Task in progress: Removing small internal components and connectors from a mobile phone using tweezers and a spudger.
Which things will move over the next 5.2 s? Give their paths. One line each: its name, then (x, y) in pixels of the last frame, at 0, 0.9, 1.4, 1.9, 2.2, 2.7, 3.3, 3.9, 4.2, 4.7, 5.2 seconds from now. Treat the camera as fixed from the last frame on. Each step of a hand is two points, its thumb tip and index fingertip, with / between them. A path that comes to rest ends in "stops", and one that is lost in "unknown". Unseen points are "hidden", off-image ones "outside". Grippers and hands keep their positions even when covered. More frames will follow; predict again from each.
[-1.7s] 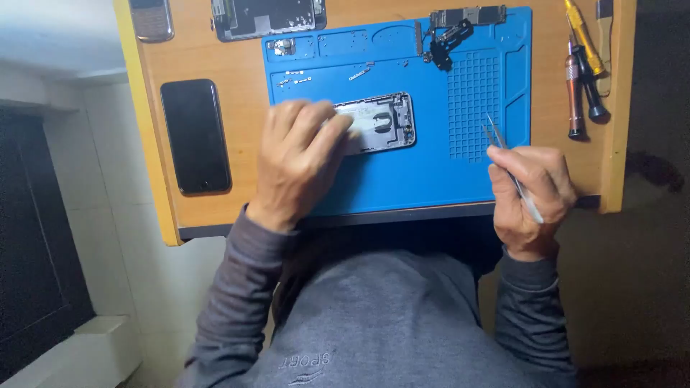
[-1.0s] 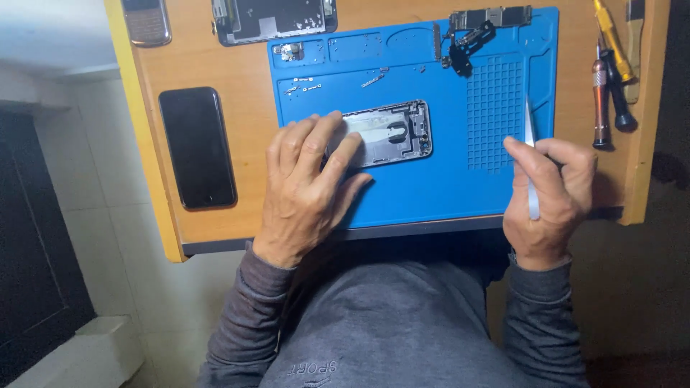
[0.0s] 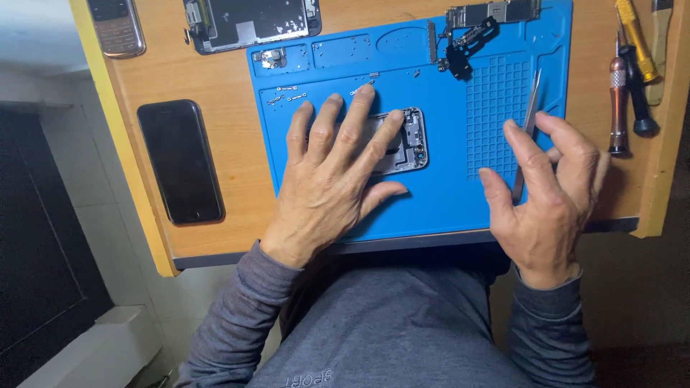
silver metal tweezers: (528, 134) (540, 131) (540, 131) (540, 131) (541, 131) (571, 150) (582, 146) (485, 116) (483, 117) (481, 120) (478, 127)
left hand: (414, 192)/(398, 113) (414, 192)/(400, 114) (362, 195)/(331, 183) (343, 181)/(312, 209) (358, 184)/(341, 161) (394, 193)/(375, 121) (394, 188)/(373, 117) (393, 188)/(372, 116) (393, 187)/(371, 116) (394, 187)/(371, 116) (416, 188)/(400, 114)
right hand: (482, 163)/(507, 125) (545, 148)/(536, 130) (535, 161)/(533, 145) (534, 159)/(525, 150) (520, 159)/(546, 145) (596, 175)/(620, 166) (487, 119)/(521, 120) (427, 111)/(442, 107) (423, 115)/(439, 111) (423, 116)/(437, 113) (417, 123)/(432, 116)

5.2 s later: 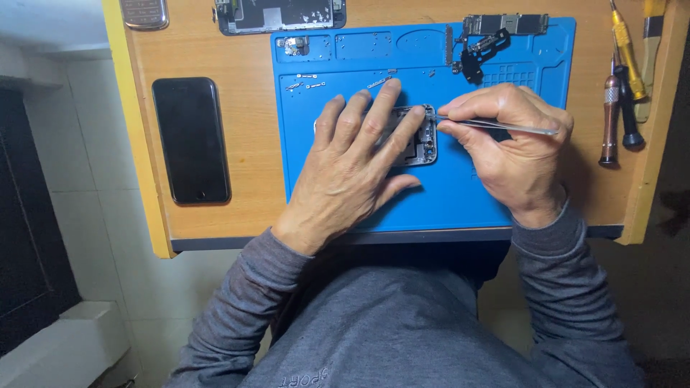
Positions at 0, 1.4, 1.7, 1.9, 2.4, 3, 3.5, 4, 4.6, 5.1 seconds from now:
silver metal tweezers: (493, 125) (513, 79) (507, 80) (507, 82) (517, 79) (512, 80) (508, 79) (513, 78) (508, 81) (512, 74)
right hand: (435, 118)/(451, 111) (459, 75)/(471, 70) (452, 77)/(464, 72) (452, 77)/(464, 72) (463, 72)/(473, 69) (457, 74)/(464, 74) (454, 73)/(464, 70) (460, 71)/(467, 70) (453, 72)/(463, 73) (460, 68)/(469, 67)

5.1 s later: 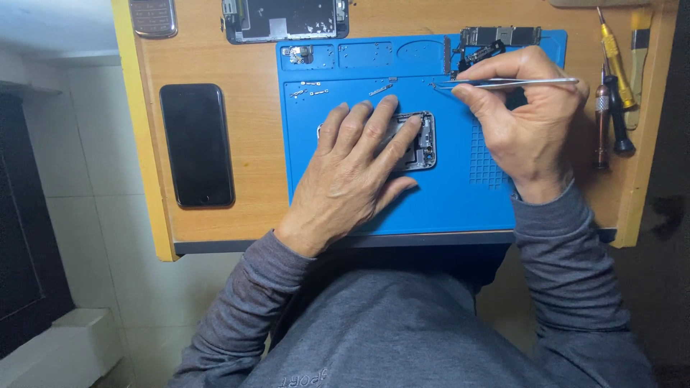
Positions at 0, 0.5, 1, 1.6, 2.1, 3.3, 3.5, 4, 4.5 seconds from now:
silver metal tweezers: (507, 82) (510, 80) (513, 84) (487, 126) (478, 130) (481, 124) (480, 120) (479, 113) (495, 113)
tiny metal phone component: (433, 85) (435, 85) (437, 84) (428, 114) (426, 115) (426, 113) (424, 114) hidden hidden
right hand: (457, 76)/(466, 75) (459, 73)/(468, 74) (465, 73)/(472, 79) (431, 117)/(448, 114) (427, 120)/(443, 118) (428, 119)/(444, 110) (427, 117)/(445, 106) (429, 111)/(444, 102) (437, 111)/(452, 99)

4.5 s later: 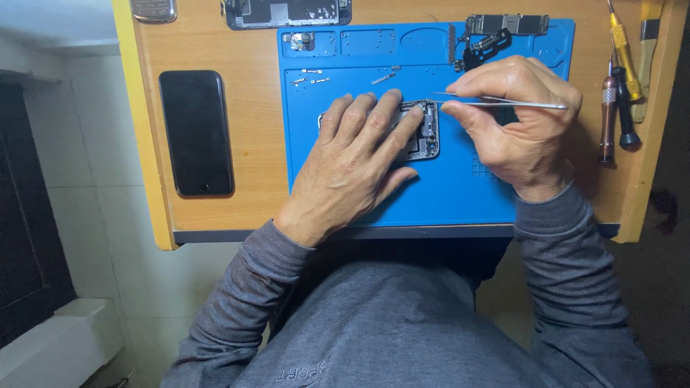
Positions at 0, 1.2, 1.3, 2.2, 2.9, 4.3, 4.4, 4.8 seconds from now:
silver metal tweezers: (499, 101) (482, 173) stops
left hand: (420, 171)/(418, 109) (394, 102)/(387, 100) (393, 99)/(385, 100) (392, 98)/(384, 99) (407, 99)/(400, 99) (402, 100)/(403, 105) stops
right hand: (440, 100)/(456, 88) (455, 105)/(439, 109) (437, 107)/(425, 110) (430, 106)/(420, 106) (443, 100)/(432, 98) (422, 104)/(439, 108) (425, 106)/(441, 112) (434, 106)/(439, 112)

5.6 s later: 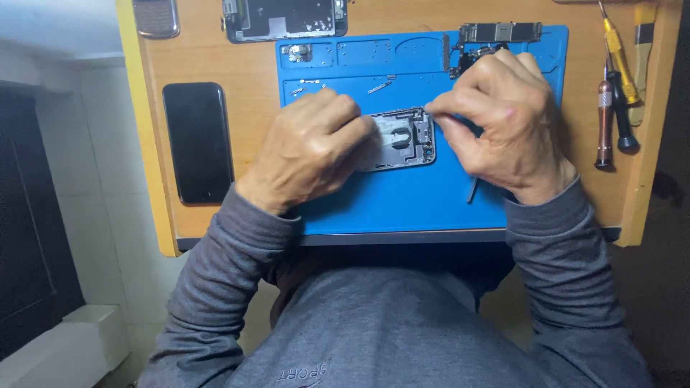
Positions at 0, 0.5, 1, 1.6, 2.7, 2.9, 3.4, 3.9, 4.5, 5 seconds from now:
silver metal tweezers: (475, 183) (475, 183) (475, 183) (499, 143) (486, 108) (486, 107) (487, 107) (489, 102) (482, 111) (491, 107)
left hand: (374, 133)/(361, 127) (384, 122)/(374, 118) (402, 109)/(391, 108) (407, 136)/(413, 109) (405, 137)/(412, 111) (407, 137)/(413, 110) (406, 136)/(412, 111) (410, 141)/(412, 110) (409, 138)/(414, 111) (401, 111)/(399, 105)
right hand: (431, 104)/(431, 109) (416, 112)/(417, 112) (462, 103)/(455, 110) (494, 144)/(496, 144) (445, 109)/(444, 105) (446, 109)/(445, 105) (444, 108)/(443, 104) (448, 105)/(447, 97) (442, 111)/(441, 103) (442, 109)/(442, 100)

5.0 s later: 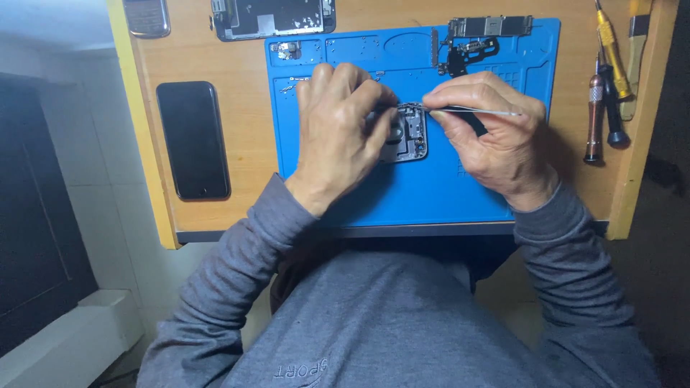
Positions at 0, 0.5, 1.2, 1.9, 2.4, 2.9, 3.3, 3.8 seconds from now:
silver metal tweezers: (471, 110) (482, 102) (487, 118) (534, 178) (517, 148) (523, 110) stops
left hand: (390, 109)/(388, 103) (398, 104)/(402, 106) (403, 96)/(403, 102) (362, 148)/(343, 133) (350, 150)/(338, 144) (383, 111)/(378, 110) (378, 106)/(375, 111) (379, 105)/(374, 110)
right hand: (429, 107)/(429, 98) (438, 101)/(436, 97) (449, 111)/(446, 102) (521, 156)/(518, 149) (510, 139)/(513, 123) (525, 140)/(498, 124) (418, 131)/(412, 111) (425, 114)/(407, 109)

